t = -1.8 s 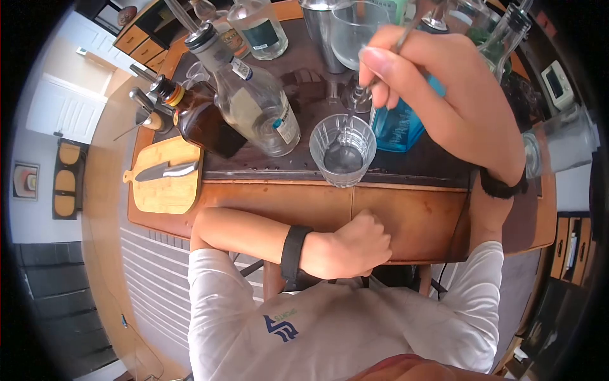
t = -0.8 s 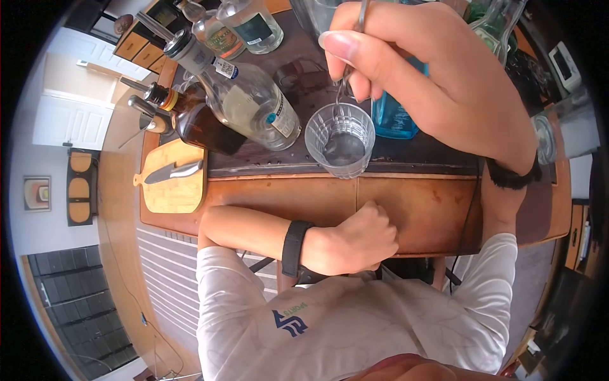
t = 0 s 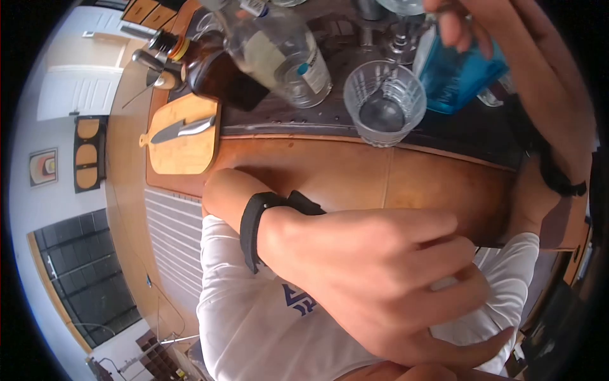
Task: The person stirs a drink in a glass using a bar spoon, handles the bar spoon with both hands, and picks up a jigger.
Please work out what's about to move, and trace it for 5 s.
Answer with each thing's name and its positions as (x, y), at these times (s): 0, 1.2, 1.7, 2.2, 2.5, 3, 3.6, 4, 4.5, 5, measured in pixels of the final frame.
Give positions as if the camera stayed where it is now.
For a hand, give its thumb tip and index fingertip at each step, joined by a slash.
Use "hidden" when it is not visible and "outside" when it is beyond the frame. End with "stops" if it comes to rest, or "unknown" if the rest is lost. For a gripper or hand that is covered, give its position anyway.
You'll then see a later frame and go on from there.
metal bar spoon with fork end: (425, 27) (425, 16) (449, 18) (447, 21) (446, 23) (432, 22) (429, 25) (427, 25) (429, 27) (423, 29)
left hand: (442, 324)/(494, 314) (430, 310)/(441, 296) (448, 235)/(507, 223) (450, 210)/(510, 201) (454, 219)/(507, 197) (458, 201)/(453, 184) (465, 251)/(469, 176) (481, 214)/(470, 172) (446, 194)/(439, 184) (435, 297)/(471, 308)
right hand: (468, 70)/(466, 69) (311, 60)/(322, 34) outside outside/(442, 18) outside/(441, 17) (434, 4)/outside (424, 13)/outside (448, 16)/outside (450, 16)/outside (229, 39)/(234, 17)

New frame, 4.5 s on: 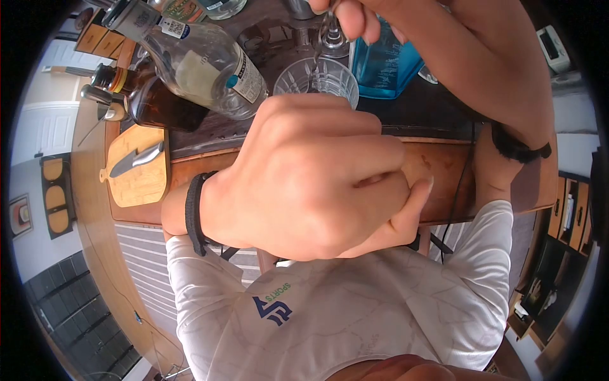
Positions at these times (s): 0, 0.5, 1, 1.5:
metal bar spoon with fork end: (331, 11) (281, 14) (286, 11) (327, 5)
left hand: (386, 181)/(376, 172) (396, 289)/(437, 296) (393, 313)/(405, 304) (407, 310)/(408, 323)
right hand: outside (117, 87)/(125, 61) (153, 57)/(166, 41) outside

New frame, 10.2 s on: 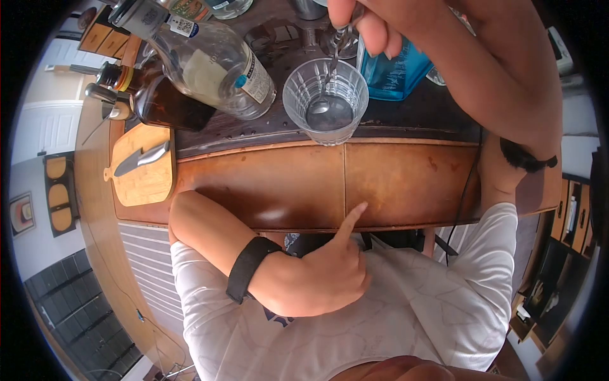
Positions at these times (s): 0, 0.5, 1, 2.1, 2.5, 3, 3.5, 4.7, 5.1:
metal bar spoon with fork end: hidden hidden (356, 12) (359, 13) (383, 11) (378, 7) (379, 3) (361, 10) (366, 11)
left hand: (335, 273)/(334, 266) (338, 289)/(337, 281) (381, 293)/(379, 286) (377, 276)/(382, 267) (384, 276)/(389, 263) (393, 275)/(393, 263) (384, 267)/(382, 262) (399, 339)/(439, 351) (396, 342)/(420, 368)

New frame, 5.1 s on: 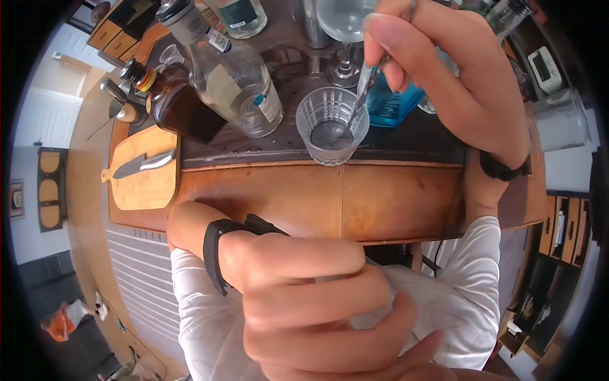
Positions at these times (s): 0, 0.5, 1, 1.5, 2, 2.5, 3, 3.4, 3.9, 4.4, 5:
metal bar spoon with fork end: (383, 62) (385, 56) (378, 49) (333, 22) (364, 22) (334, 37) (320, 31) (324, 58) (330, 66) (311, 93) (302, 89)
left hand: (401, 320)/(426, 337) (378, 266)/(388, 245) (387, 184)/(365, 173) outside outside/(405, 18) (419, 23)/(395, 14) outside/(388, 36) outside/(427, 61) (374, 30)/(394, 65) (416, 51)/(426, 65) (398, 26)/(405, 47)
right hand: (378, 19)/(389, 57) (384, 20)/(385, 49) (373, 22)/(378, 47) (329, 61)/(334, 58) (376, 68)/(366, 69) (340, 80)/(318, 66) (319, 100)/(309, 90) (335, 123)/(329, 112) (318, 129)/(304, 116) (315, 133)/(301, 103) (326, 118)/(312, 96)

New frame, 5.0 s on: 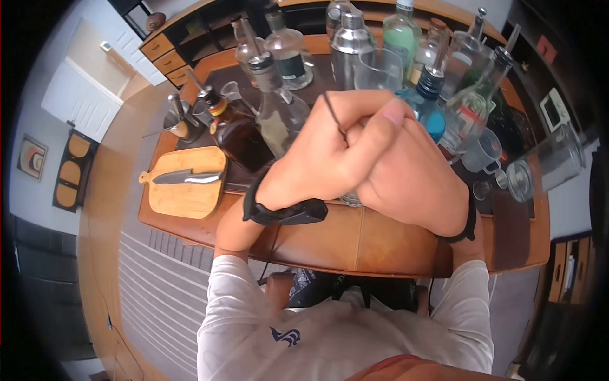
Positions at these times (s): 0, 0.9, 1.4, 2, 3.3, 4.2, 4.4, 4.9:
metal bar spoon with fork end: (345, 141) (337, 118) (339, 121) (341, 117) (353, 118) (351, 128) (355, 142) (353, 158)
left hand: (397, 110)/(405, 119) (383, 102)/(394, 90) (373, 90)/(390, 91) (388, 111)/(412, 113) (385, 90)/(408, 114) (386, 87)/(408, 105) (403, 115)/(415, 113) (403, 128)/(418, 116)
right hand: (356, 162)/(350, 146) (351, 149)/(345, 139) (347, 147)/(332, 129) (349, 143)/(346, 136) (359, 135)/(351, 138) (371, 145)/(360, 136) (370, 158)/(360, 140) (363, 169)/(360, 152)

